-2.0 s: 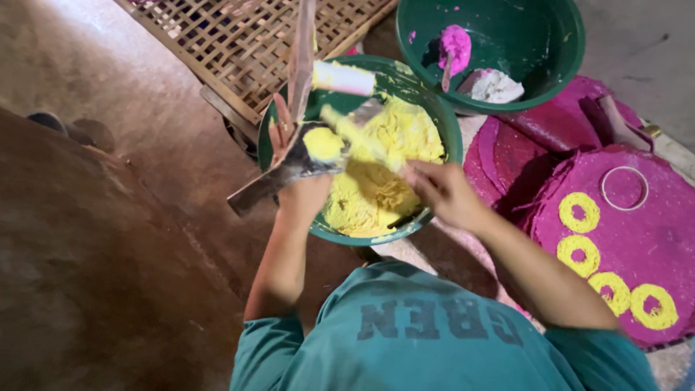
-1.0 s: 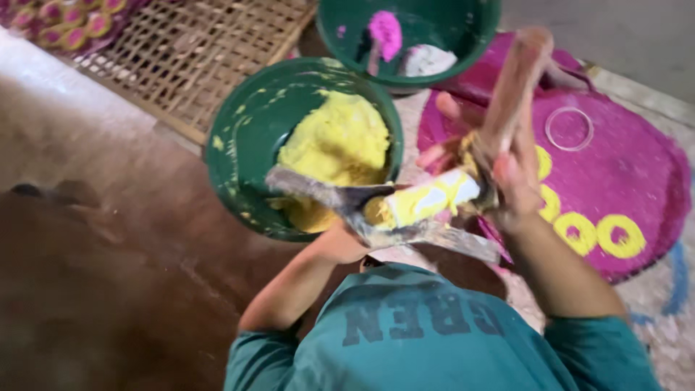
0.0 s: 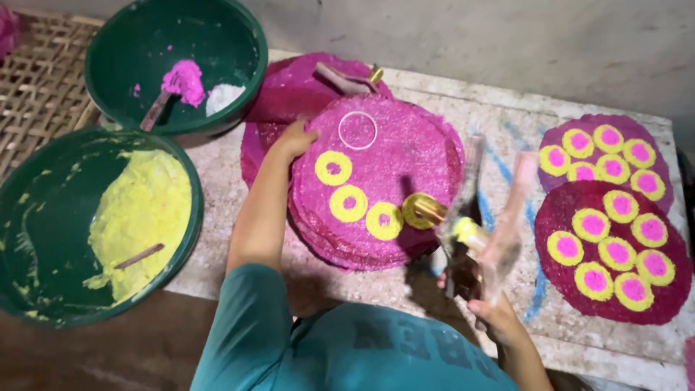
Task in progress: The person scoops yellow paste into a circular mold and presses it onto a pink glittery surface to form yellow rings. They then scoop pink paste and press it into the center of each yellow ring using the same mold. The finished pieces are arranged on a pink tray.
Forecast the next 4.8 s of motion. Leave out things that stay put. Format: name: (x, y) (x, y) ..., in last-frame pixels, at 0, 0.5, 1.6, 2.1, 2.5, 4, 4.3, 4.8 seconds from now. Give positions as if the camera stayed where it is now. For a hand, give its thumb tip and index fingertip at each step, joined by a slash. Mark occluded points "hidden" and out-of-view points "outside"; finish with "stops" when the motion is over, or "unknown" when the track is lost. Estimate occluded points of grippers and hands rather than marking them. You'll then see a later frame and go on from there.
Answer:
wooden press with yellow paste: (472, 230) (478, 223) (345, 227) (353, 175) (352, 170) (458, 176) (498, 199) (478, 199)
thin white ring mold: (357, 130) (357, 130) (357, 130) (357, 130) (357, 130) (341, 200) (368, 176) (383, 181)
left hand: (323, 135)/(318, 126) (329, 227)/(317, 216) (269, 146)/(324, 132) (270, 117)/(286, 115) (286, 126)/(294, 126) (334, 221)/(337, 167) (361, 196)/(366, 143) (400, 181)/(396, 135)
right hand: (472, 307)/(451, 263) (471, 294)/(454, 254) (410, 244)/(377, 272) (406, 180)/(407, 212) (386, 179)/(399, 212) (499, 211)/(452, 206) (537, 244)/(482, 225) (520, 233)/(472, 231)

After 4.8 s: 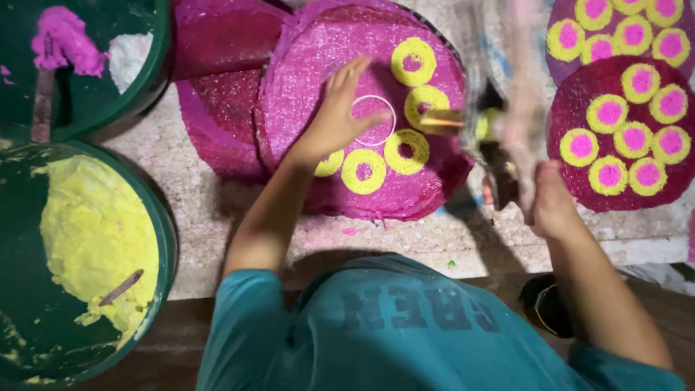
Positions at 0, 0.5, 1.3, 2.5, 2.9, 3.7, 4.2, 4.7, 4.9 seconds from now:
wooden press with yellow paste: (494, 122) (376, 101) (360, 96) (549, 133) (401, 256) outside outside outside outside
thin white ring mold: (371, 121) (366, 125) (366, 125) (330, 88) (312, 74) stops
left hand: (395, 118)/(375, 56) (258, 37)/(293, 50) (256, 28)/(282, 51) (351, 121)/(320, 55) (419, 300)/(451, 231) outside/(173, 376) outside outside outside
right hand: (554, 157)/(489, 159) (419, 104)/(435, 145) (397, 105)/(411, 122) (581, 174)/(525, 168) (467, 302)/(476, 244) outside outside outside outside

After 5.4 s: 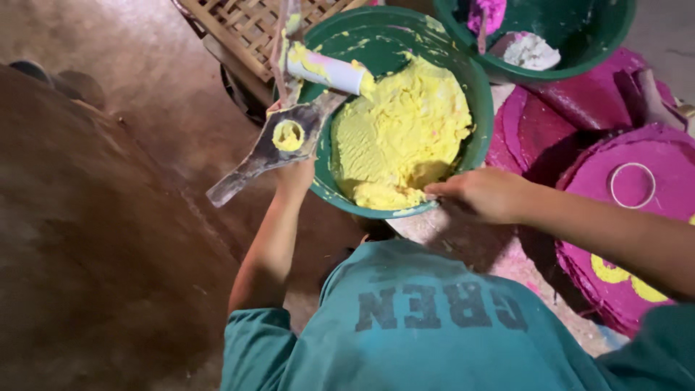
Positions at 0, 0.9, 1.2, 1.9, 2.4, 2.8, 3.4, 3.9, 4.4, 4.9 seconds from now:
wooden press with yellow paste: (293, 117) (392, 140) (391, 134) (389, 136) (332, 98) (327, 93) (513, 172) (610, 321) (673, 309) outside
wooden spatula with yellow paste: (426, 197) hidden hidden hidden (396, 163) (400, 142) (413, 172) (422, 195) stops
round tray of pink glittery sheets: (641, 223) (641, 223) (641, 223) (641, 223) (641, 223) (641, 223) (641, 223) (641, 223) (641, 223) (623, 247)
left hand: (315, 126)/(294, 107) (404, 167)/(400, 126) (398, 158)/(397, 128) (395, 151)/(394, 115) (367, 109)/(334, 72) (357, 99)/(328, 53) (446, 217)/(475, 197) (587, 332)/(592, 311) (638, 274)/(680, 258) (547, 203)/(550, 189)
right hand: (462, 202)/(427, 192) (468, 180)/(457, 161) (468, 167)/(464, 157) (444, 168)/(441, 156) (419, 178)/(411, 154) (422, 161)/(416, 140) (638, 144)/(615, 71) (667, 366)/outside (655, 387)/(654, 335) outside

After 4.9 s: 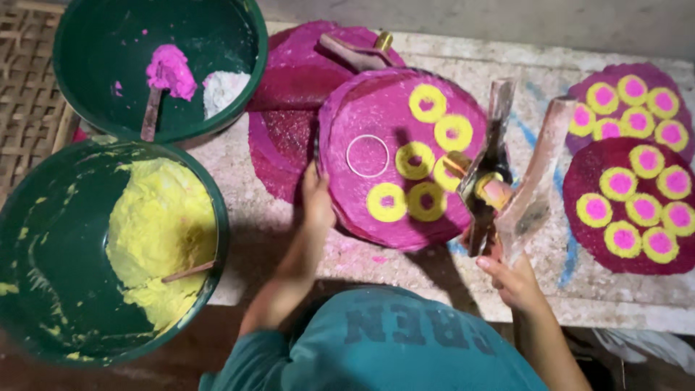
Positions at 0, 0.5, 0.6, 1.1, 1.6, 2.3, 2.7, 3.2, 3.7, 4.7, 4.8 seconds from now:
wooden press with yellow paste: (497, 193) (485, 191) (488, 191) (406, 188) (394, 128) (371, 108) (373, 132) (510, 145) (537, 143) (371, 60) (371, 64)
thin white ring mold: (367, 155) (377, 172) (381, 178) (378, 171) (378, 171) (378, 171) (378, 171) (381, 175) (388, 134) (379, 131) (379, 131)
round tray of pink glittery sheets: (402, 157) (411, 147) stops
left hand: (326, 170)/(323, 155) (370, 200)/(375, 191) (373, 203)/(377, 195) (344, 122)/(390, 95) (339, 106)/(350, 89) (328, 86)/(341, 85) (333, 108)/(342, 107) (381, 208)/(386, 145) (386, 161)/(387, 102) (298, 57)/(325, 68) (305, 63)/(329, 75)
right hand: (480, 261)/(476, 221) (477, 268)/(475, 223) (478, 270)/(475, 226) (477, 231)/(444, 248) (474, 174)/(460, 203) (435, 167)/(444, 194) (443, 180)/(443, 210) (576, 191)/(521, 173) (592, 193)/(536, 163) (425, 124)/(430, 153) (424, 125)/(433, 158)

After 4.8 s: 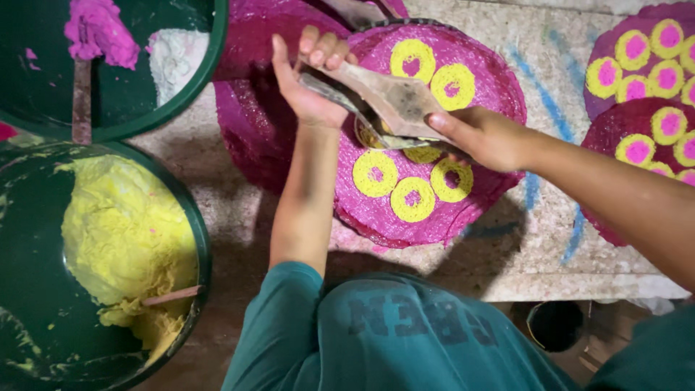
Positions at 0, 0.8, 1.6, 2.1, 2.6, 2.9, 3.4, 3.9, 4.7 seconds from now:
wooden press with yellow paste: (389, 109) (399, 97) (465, 67) (514, 110) (537, 46) (513, 37) (496, 44) stops
wooden press with pink paste: (358, 11) (358, 11) (358, 11) (358, 11) (358, 11) (358, 11) outside outside (397, 197)
thin white ring mold: (376, 128) (376, 128) (379, 125) (380, 128) (288, 164) (290, 220) (284, 222) stops
left hand: (271, 37)/(305, 55) (296, 26)/(320, 44) (364, 111)/(355, 69) (389, 152)/(372, 87) (312, 180)/(262, 129) (312, 243)/(277, 201) (291, 230)/(255, 205) (279, 181)/(235, 151) (310, 77)/(325, 99)
right hand: (433, 115)/(441, 147) (441, 105)/(455, 131) (499, 101)/(479, 109) (547, 169)/(502, 145) (540, 81)/(569, 82) (521, 78)/(551, 71) (339, 10)/outside outside (431, 147)/(438, 178)

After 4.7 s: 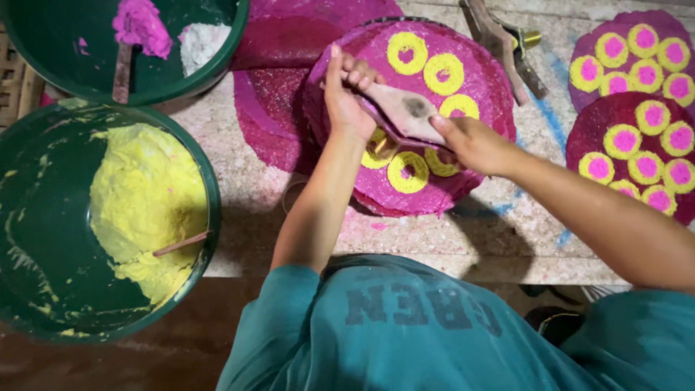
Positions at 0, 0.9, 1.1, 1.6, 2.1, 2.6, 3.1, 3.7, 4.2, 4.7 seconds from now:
wooden press with pink paste: (404, 113) (404, 66) (396, 72) (406, 63) (442, 42) outside outside outside outside outside
wooden spatula with pink paste: (123, 72) (123, 72) (123, 72) (123, 72) (123, 72) (123, 72) (123, 72) (123, 72) outside hidden
left hand: (333, 49)/(345, 71) outside/(343, 22) (331, 8)/(339, 32) (343, 3)/(360, 16) (360, 104)/(343, 83) (329, 323)/(334, 294) outside outside (18, 15)/(33, 25) (24, 15)/(39, 20)
right hand: (437, 119)/(444, 152) (448, 80)/(453, 109) (428, 85)/(431, 103) (436, 76)/(440, 98) (457, 67)/(452, 81) (386, 353)/(369, 280) outside outside outside outside

